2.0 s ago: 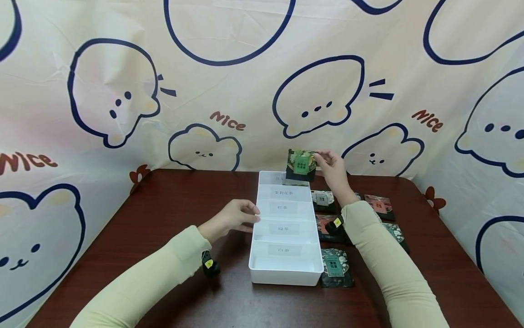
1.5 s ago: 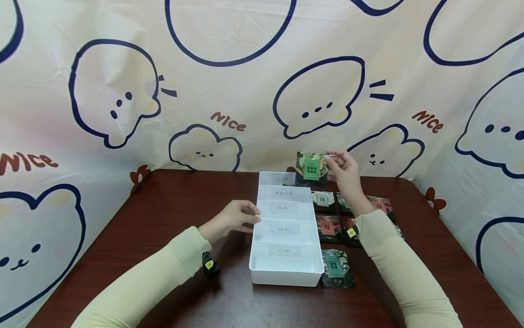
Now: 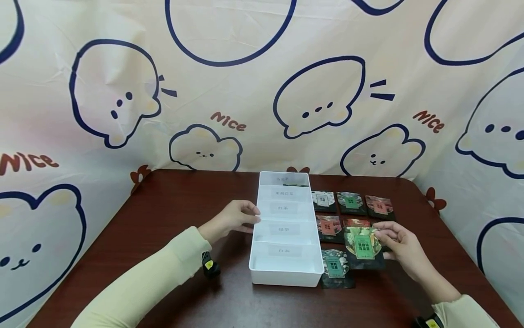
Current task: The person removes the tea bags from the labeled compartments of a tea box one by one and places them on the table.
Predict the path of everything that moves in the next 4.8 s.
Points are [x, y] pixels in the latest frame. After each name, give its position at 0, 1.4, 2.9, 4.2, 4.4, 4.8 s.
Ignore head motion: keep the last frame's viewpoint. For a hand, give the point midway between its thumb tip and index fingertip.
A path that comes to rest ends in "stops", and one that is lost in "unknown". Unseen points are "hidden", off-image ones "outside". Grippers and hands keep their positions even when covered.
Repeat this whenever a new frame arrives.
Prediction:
light green tea bag packet: [364, 248] [372, 266] [370, 270] stops
right hand: [368, 228] [371, 248] [370, 255] [355, 210] [343, 190] [318, 171]

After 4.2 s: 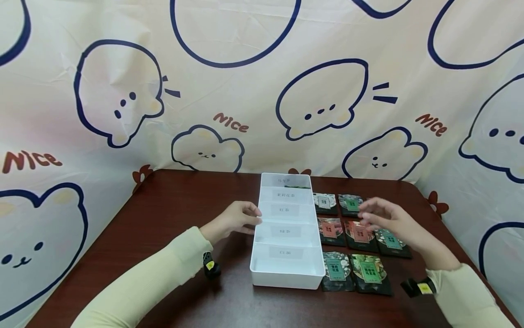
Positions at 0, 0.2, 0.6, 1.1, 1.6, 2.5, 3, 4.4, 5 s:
light green tea bag packet: [296, 188] [296, 188] [296, 188] [296, 188] [296, 187] [295, 185] [300, 170] [356, 225] [392, 252]
right hand: [356, 212] [345, 192] [320, 173] [305, 175] [300, 187] [300, 186] [304, 159] [359, 206] [392, 233]

